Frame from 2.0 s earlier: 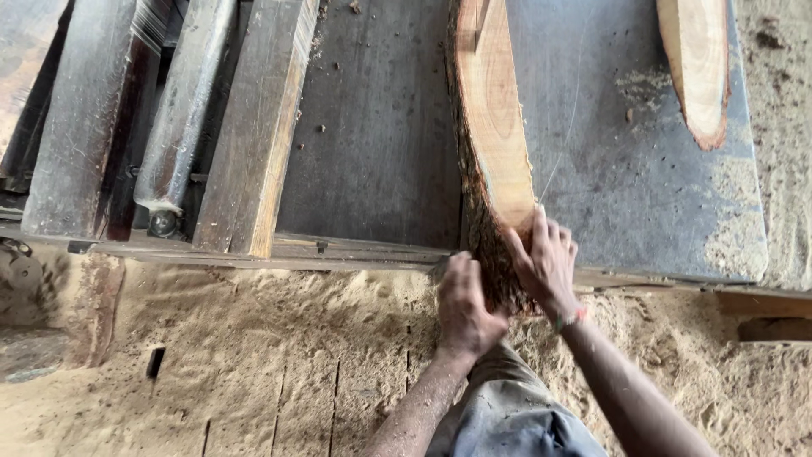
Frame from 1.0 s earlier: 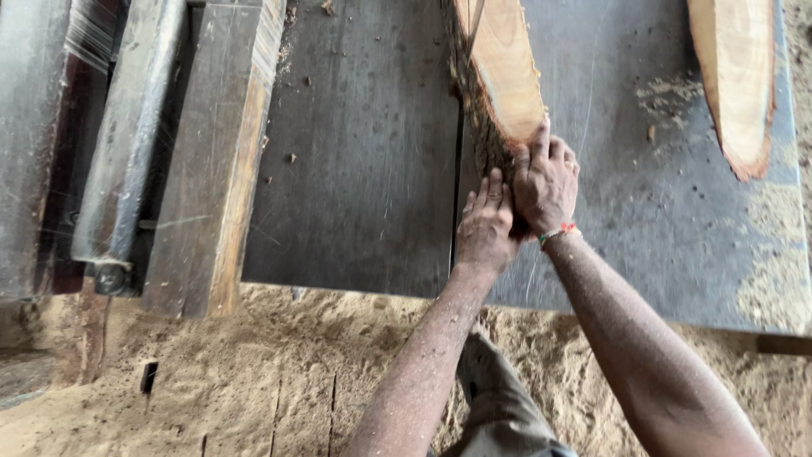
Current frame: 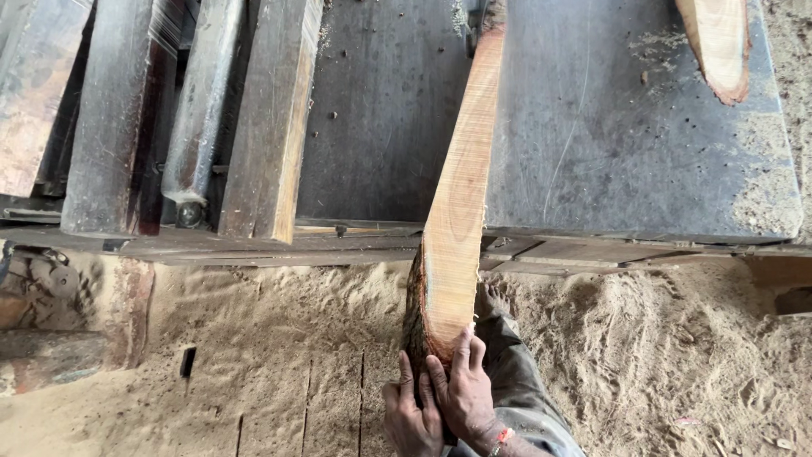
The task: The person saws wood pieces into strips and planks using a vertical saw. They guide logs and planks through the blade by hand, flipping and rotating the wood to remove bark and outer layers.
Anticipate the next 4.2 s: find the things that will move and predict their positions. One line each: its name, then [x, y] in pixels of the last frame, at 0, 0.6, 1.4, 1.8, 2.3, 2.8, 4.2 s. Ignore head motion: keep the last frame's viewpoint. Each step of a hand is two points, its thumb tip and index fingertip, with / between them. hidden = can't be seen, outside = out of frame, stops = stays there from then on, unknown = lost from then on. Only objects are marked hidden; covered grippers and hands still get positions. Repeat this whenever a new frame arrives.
bark-edged wood slab with square end: [459, 216] [460, 162] [457, 42] [449, 39] [463, 100] [490, 148] [482, 25]
left hand: [424, 377]/[400, 354] [438, 302]/[416, 284] [438, 139]/[422, 125] [426, 109]/[414, 101] [450, 180]/[434, 180] [505, 224]/[455, 184] [500, 133]/[463, 115]
right hand: [430, 363]/[471, 324] [446, 286]/[479, 255] [440, 124]/[474, 101] [434, 107]/[469, 105] [486, 191]/[495, 177] [530, 263]/[541, 248] [509, 40]/[506, 44]

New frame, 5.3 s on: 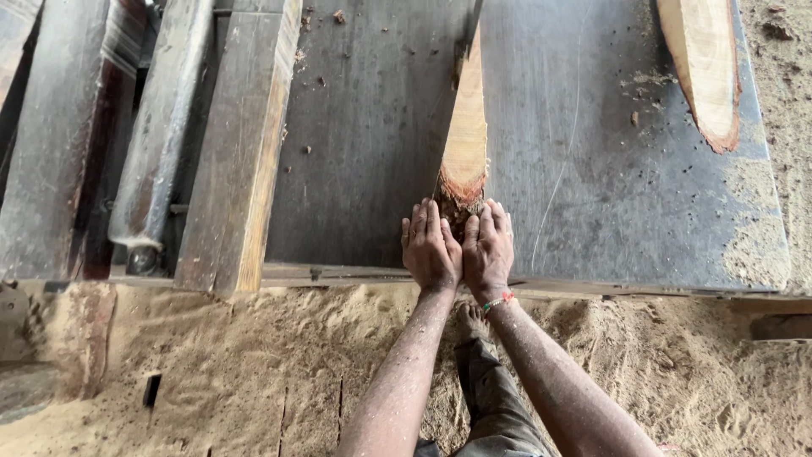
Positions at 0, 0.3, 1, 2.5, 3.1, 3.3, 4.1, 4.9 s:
bark-edged wood slab with square end: [466, 133] [464, 90] [461, 54] hidden hidden hidden hidden hidden
tapered bark-backed wood slab: [702, 61] [702, 61] [702, 61] [463, 178] [463, 141] [461, 127] [460, 103] [458, 66]
left hand: [441, 218]/[430, 199] [446, 168]/[433, 152] [424, 119]/[415, 110] [469, 296]/[441, 276] [461, 309]/[449, 265] [457, 290]/[449, 244] [471, 243]/[450, 203] [461, 173]/[440, 153]
right hand: [474, 217]/[487, 203] [476, 168]/[486, 155] [528, 106]/[536, 92] [480, 312]/[519, 283] [479, 251]/[500, 224] [476, 230]/[496, 205] [479, 228]/[493, 183] [484, 170]/[505, 141]

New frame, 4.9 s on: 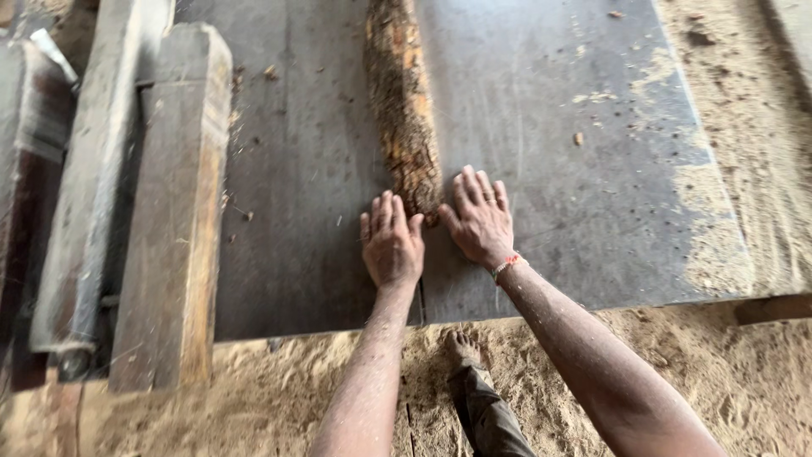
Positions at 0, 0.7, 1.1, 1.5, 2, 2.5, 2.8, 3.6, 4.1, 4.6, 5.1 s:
tapered bark-backed wood slab: [402, 95] [399, 96] outside outside outside outside outside outside outside [476, 255] [463, 345]
left hand: [418, 214]/[394, 196] [427, 207]/[392, 193] [418, 218]/[396, 202] [409, 225]/[394, 211] [393, 234]/[381, 221] [392, 225]/[384, 211] [400, 238]/[384, 217] [458, 249]/[423, 232] [453, 252]/[419, 236] [470, 366]/[481, 386] [469, 427]/[472, 448]
right hand: [443, 205]/[461, 171] [640, 57]/[658, 47] [575, 169]/[596, 139] [551, 135]/[562, 101] [596, 113]/[641, 96] [684, 272]/[732, 272] [628, 420]/[635, 418] [499, 71]/[532, 12] [457, 79]/[491, 27] [475, 385]/[516, 333] outside/[507, 415]

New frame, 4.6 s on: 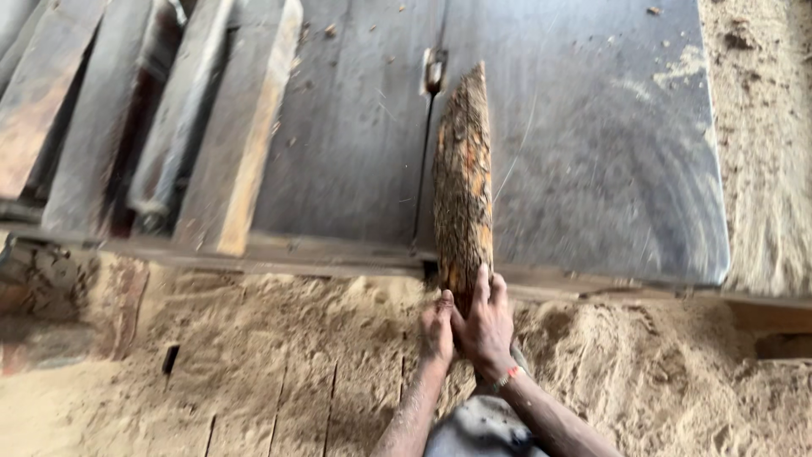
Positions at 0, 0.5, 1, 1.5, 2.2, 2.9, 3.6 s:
tapered bark-backed wood slab: [464, 184] [434, 246] [415, 153] [419, 143] [427, 94] [426, 75] [427, 49]
left hand: [445, 290]/[453, 314] [433, 338]/[433, 362] [420, 257]/[431, 279] [453, 282]/[421, 241] [460, 220]/[431, 180] [443, 198]/[430, 168] [449, 161]/[430, 126]
right hand: [445, 302]/[490, 266] [431, 369]/[460, 318] [453, 259]/[475, 213] [428, 235]/[453, 207] [443, 183]/[461, 159] [440, 171]/[456, 152] [442, 131]/[453, 123]

